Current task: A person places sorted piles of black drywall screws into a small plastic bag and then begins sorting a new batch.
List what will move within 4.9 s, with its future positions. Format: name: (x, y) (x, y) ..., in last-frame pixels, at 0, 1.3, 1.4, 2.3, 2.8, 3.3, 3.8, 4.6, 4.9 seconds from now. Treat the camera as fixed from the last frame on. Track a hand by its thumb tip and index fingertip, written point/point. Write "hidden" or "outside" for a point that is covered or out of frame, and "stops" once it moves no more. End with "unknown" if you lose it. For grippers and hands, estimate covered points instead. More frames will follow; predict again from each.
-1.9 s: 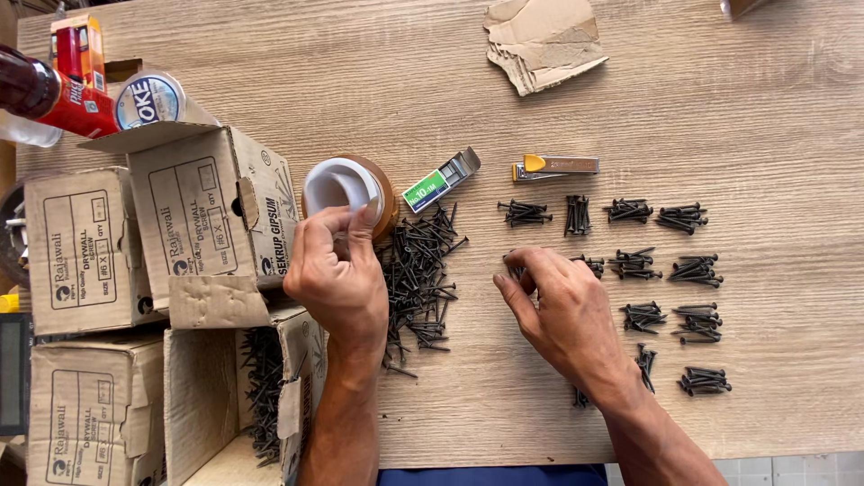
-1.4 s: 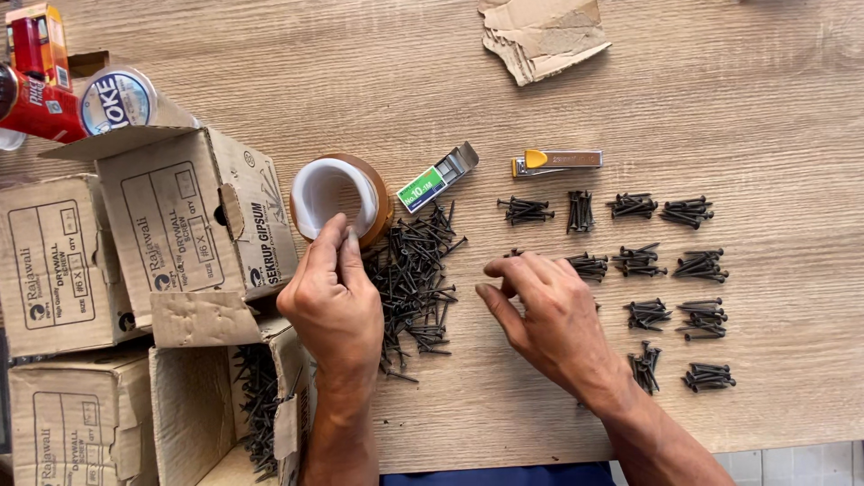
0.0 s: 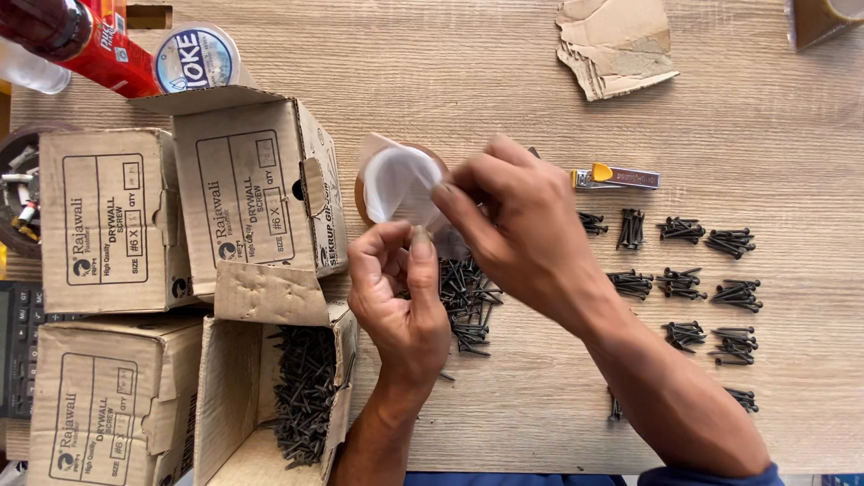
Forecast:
small clear plastic bag: (412, 203) (548, 341) (553, 338) (572, 332) (573, 331) (571, 328) (577, 315) (557, 327) (554, 337)
left hand: (420, 242)/(411, 231) (572, 336)/(558, 325) (572, 338)/(558, 321) (580, 348)/(548, 328) (582, 346)/(546, 328) (585, 374)/(570, 304) (592, 344)/(579, 252) (566, 304)/(571, 293) (578, 327)/(563, 310)
right hand: (434, 189)/(450, 205) (580, 349)/(605, 304) (580, 349)/(598, 314) (587, 360)/(601, 320) (587, 367)/(591, 323) (594, 337)/(588, 329) (595, 327)/(592, 318) (594, 338)/(592, 332) (593, 330)/(591, 325)

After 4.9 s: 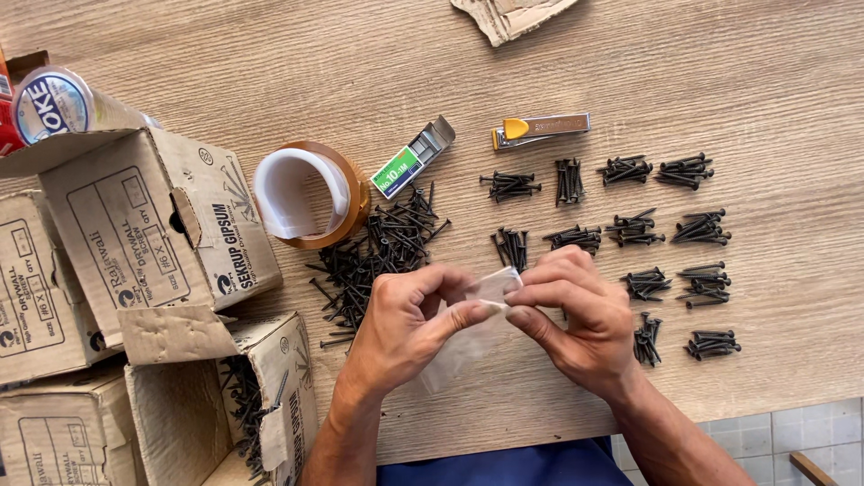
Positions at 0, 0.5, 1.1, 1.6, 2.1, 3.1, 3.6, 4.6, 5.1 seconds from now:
small clear plastic bag: (467, 324) (455, 311) (456, 309) (456, 305) (472, 310) (466, 320) (449, 321) stops
single black screw: hidden hidden hidden hidden (530, 277) (502, 277) (489, 288) (507, 289) (513, 280)
left hand: (490, 310)/(478, 292) (459, 275)/(461, 276) (450, 278)/(450, 277) (449, 275)/(449, 276) (462, 285)/(459, 285) (471, 296)/(468, 293) (467, 284)/(463, 287) (474, 292)/(466, 288) (469, 289)/(455, 291)
right hand: (505, 310)/(505, 304) (521, 254)/(538, 235) (508, 255)/(516, 230) (517, 248)/(517, 236) (529, 258)/(535, 217) (509, 285)/(529, 268) (495, 281)/(507, 261) (519, 279)/(537, 255) (526, 273)/(548, 252)

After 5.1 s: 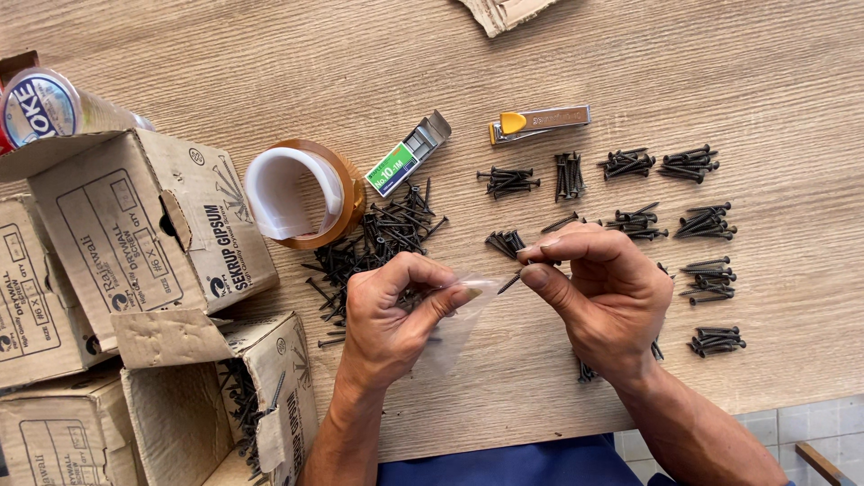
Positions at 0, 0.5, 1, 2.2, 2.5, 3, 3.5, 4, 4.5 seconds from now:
small clear plastic bag: (452, 321) (455, 323) (461, 318) (467, 307) (464, 316) (462, 315) (467, 322) (478, 310) (484, 310)
single black screw: (510, 281) (495, 284) (493, 296) (476, 294) (475, 303) (472, 319) (483, 315) (492, 312) hidden
left hand: (465, 289)/(452, 292) (468, 287)/(451, 289) (478, 292)/(463, 295) (473, 291)/(453, 291) (471, 289)/(456, 290) (479, 291)/(481, 286) (480, 291)/(489, 279) (465, 289)/(483, 286) (494, 325)/(489, 326)
right hand: (524, 274)/(546, 252) (500, 289)/(514, 272) (509, 295)/(509, 284) (517, 284)/(521, 274) (498, 290)/(498, 281) (495, 294)/(490, 284) (499, 302)/(523, 298) (498, 292)/(513, 281) (496, 287)/(506, 281)

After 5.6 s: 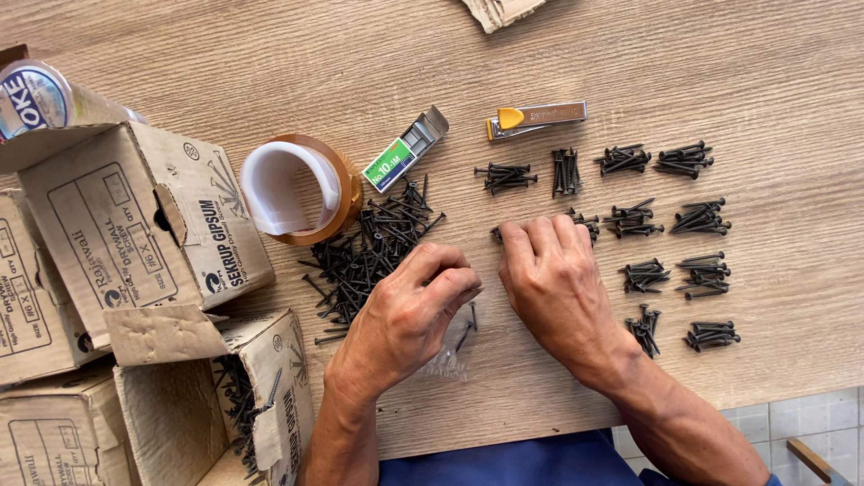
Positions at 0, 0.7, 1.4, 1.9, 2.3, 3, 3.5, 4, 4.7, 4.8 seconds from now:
small clear plastic bag: (452, 340) (463, 337) (475, 326) (473, 313) (470, 311) (468, 308) (456, 301) (491, 236) (463, 211) (459, 212)
bunch of black screws: (499, 236) (508, 256) (480, 267) (485, 284) (482, 282) (484, 279) (451, 290) (484, 286) (489, 271) (492, 272)
single black screw: (474, 316) (488, 321) (491, 317) hidden hidden hidden hidden hidden hidden hidden
left hand: (474, 290)/(476, 281) (485, 303)/(492, 297) (485, 303)/(497, 292) (473, 294)/(481, 294) (473, 291)/(481, 289) (472, 293)/(485, 289) (439, 330)/(445, 319) (480, 294)/(447, 214) (486, 289)/(484, 236) (492, 296)/(489, 253)
right hand: (515, 245)/(507, 238) (510, 264)/(502, 242) (489, 280)/(488, 260) (520, 253)/(509, 242) (515, 236)/(500, 217) (506, 253)/(496, 238) (490, 331)/(469, 252) (514, 265)/(507, 256) (515, 255)/(519, 232) (510, 256)/(516, 232)

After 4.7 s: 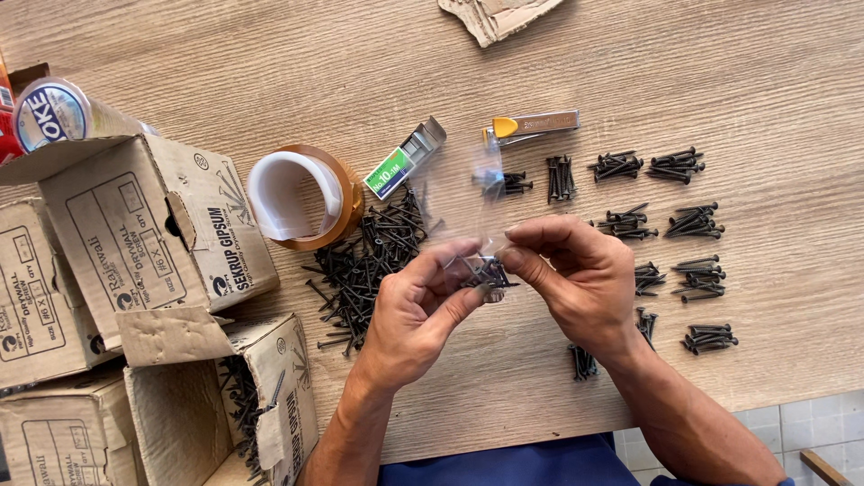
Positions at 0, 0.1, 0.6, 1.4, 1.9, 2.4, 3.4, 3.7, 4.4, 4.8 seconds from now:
small clear plastic bag: (459, 216) (455, 216) (460, 220) (460, 220) (452, 219) (461, 208) (487, 210) (496, 225) (512, 249) (500, 238)
left hand: (482, 291)/(480, 240) (488, 297)/(484, 256) (485, 301)/(484, 264) (481, 280)/(481, 264) (477, 281)/(476, 275) (473, 281)/(474, 269) (464, 273)/(457, 240) (474, 274)/(474, 251) (463, 267)/(470, 257) (458, 266)/(460, 231)
right hand: (510, 257)/(513, 235) (505, 258)/(510, 235) (503, 263)/(513, 229) (507, 264)/(518, 220) (487, 291)/(501, 228) (487, 286)/(510, 214) (519, 252)/(539, 204) (487, 273)/(509, 211) (486, 277)/(487, 260) (472, 295)/(486, 249)

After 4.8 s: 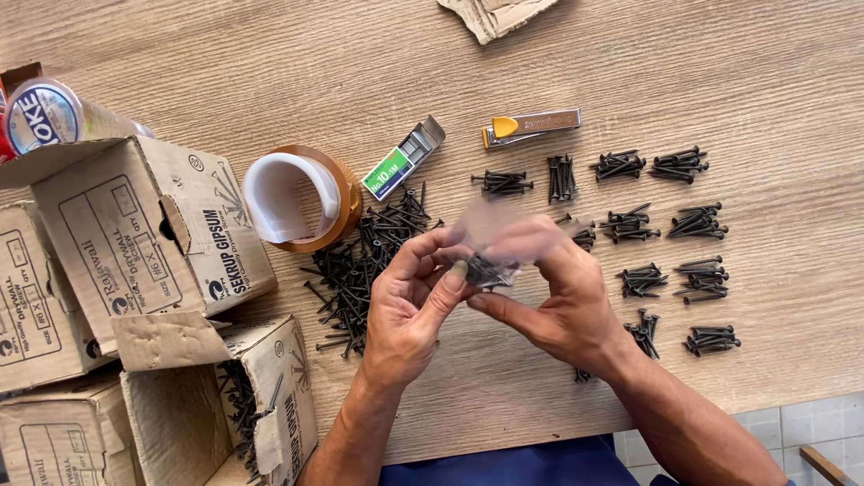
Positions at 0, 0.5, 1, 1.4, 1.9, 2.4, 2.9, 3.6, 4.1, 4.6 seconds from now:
small clear plastic bag: (499, 240) (505, 257) (524, 232) (508, 211) (506, 236) (516, 240) (518, 234) (528, 229) (539, 223) (532, 232)
bunch of black screws: (489, 271) (490, 274) (496, 268) (487, 260) (489, 271) (486, 267) (491, 272) (484, 264) (481, 262) (469, 266)
left hand: (457, 269)/(459, 233) (464, 273)/(468, 266) (456, 264)/(467, 252) (453, 261)/(457, 257) (470, 267)/(464, 236) (489, 286)/(481, 233) (490, 290)/(491, 228) (509, 290)/(470, 218) (483, 282)/(479, 269) (481, 280)/(489, 257)
right hand: (471, 299)/(485, 252) (474, 290)/(486, 262) (486, 282)/(499, 249) (490, 280)/(497, 232) (499, 253)/(497, 257) (495, 258)/(509, 238) (522, 246)/(553, 181) (501, 264)/(508, 226) (501, 277)/(517, 221) (502, 284)/(520, 230)

